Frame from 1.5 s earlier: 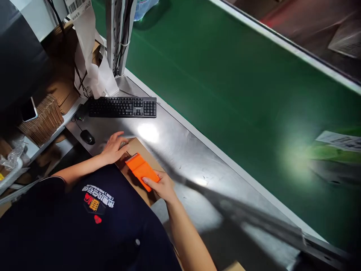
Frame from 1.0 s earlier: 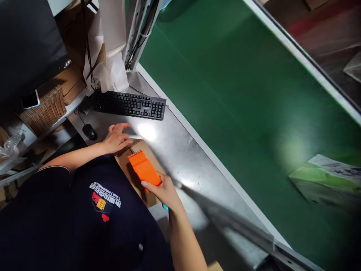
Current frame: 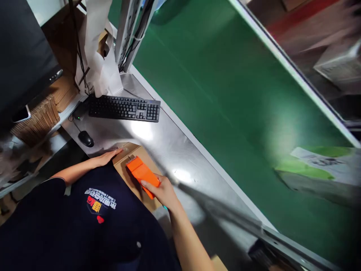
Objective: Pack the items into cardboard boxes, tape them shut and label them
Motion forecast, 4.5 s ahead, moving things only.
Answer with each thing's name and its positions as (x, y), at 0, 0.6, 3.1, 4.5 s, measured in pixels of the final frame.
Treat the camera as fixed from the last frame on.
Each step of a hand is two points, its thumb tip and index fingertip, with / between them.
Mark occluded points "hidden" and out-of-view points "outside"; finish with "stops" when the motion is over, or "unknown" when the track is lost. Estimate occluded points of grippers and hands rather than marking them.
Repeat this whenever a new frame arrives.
orange tape dispenser: (143, 175) (179, 220) (155, 230) (168, 207)
small cardboard box: (138, 172) (138, 169) (131, 149) (134, 166)
left hand: (117, 150)/(125, 149) (128, 165)/(133, 146) (130, 163)/(148, 136) (130, 148)/(120, 147)
right hand: (140, 181)/(143, 183) (178, 226)/(182, 231) (161, 232)/(151, 223) (165, 216)/(165, 213)

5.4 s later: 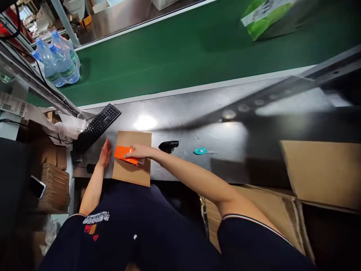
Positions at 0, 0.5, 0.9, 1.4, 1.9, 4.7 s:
orange tape dispenser: (127, 155) (171, 162) (145, 153) (164, 156) (124, 156) (193, 137)
small cardboard box: (133, 158) (134, 156) (140, 156) (129, 155) (134, 159) (132, 167)
white shipping label: (13, 105) (13, 105) (13, 105) (13, 105) (13, 105) outside
left hand: (115, 146)/(116, 142) (124, 159)/(120, 142) (124, 155)/(120, 145) (119, 159)/(114, 139) (120, 163)/(114, 143) (26, 108)/(30, 108)
right hand: (120, 158)/(131, 158) (171, 166)/(181, 165) (138, 157)/(149, 155) (160, 159)/(171, 157) (121, 158)/(129, 157) unknown

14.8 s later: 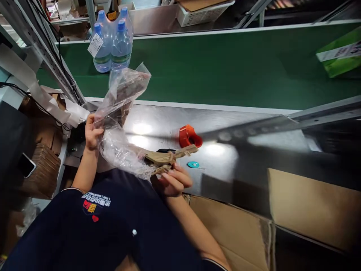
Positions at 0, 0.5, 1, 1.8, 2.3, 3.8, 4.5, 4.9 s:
tan plastic item in clear bag: (125, 143) (151, 140) (147, 140) (141, 139) (140, 142) (138, 147) (147, 142) (151, 138)
left hand: (103, 124)/(99, 116) (126, 125)/(130, 123) (123, 123)/(126, 127) (129, 156)/(123, 140) (111, 147)/(108, 141) (116, 151)/(112, 142) (128, 128)/(127, 123) (149, 109)/(146, 107)
right hand: (153, 170)/(160, 172) (179, 137)/(182, 130) (172, 140)/(173, 133) (164, 142)/(167, 139) (155, 155)/(171, 148) (145, 159)/(143, 158) (155, 157)/(157, 147) (153, 149)/(161, 143)

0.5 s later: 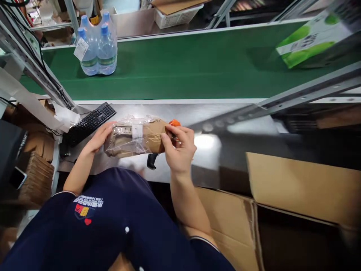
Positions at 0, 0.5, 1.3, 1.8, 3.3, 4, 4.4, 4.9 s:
tan plastic item in clear bag: (138, 138) (134, 139) (130, 138) (131, 142) (129, 146) (137, 141) (141, 137) (141, 135)
left hand: (113, 126)/(118, 124) (110, 124)/(115, 128) (120, 156)/(113, 141) (103, 149)/(100, 144) (109, 153)/(104, 144) (118, 129)/(117, 124) (136, 109)/(133, 107) (132, 138)/(130, 138)
right hand: (162, 133)/(164, 126) (156, 137)/(157, 129) (152, 139)/(155, 136) (145, 152)/(160, 144) (137, 158)/(136, 156) (146, 154)/(147, 144) (144, 147)/(151, 140) (147, 144)/(150, 142)

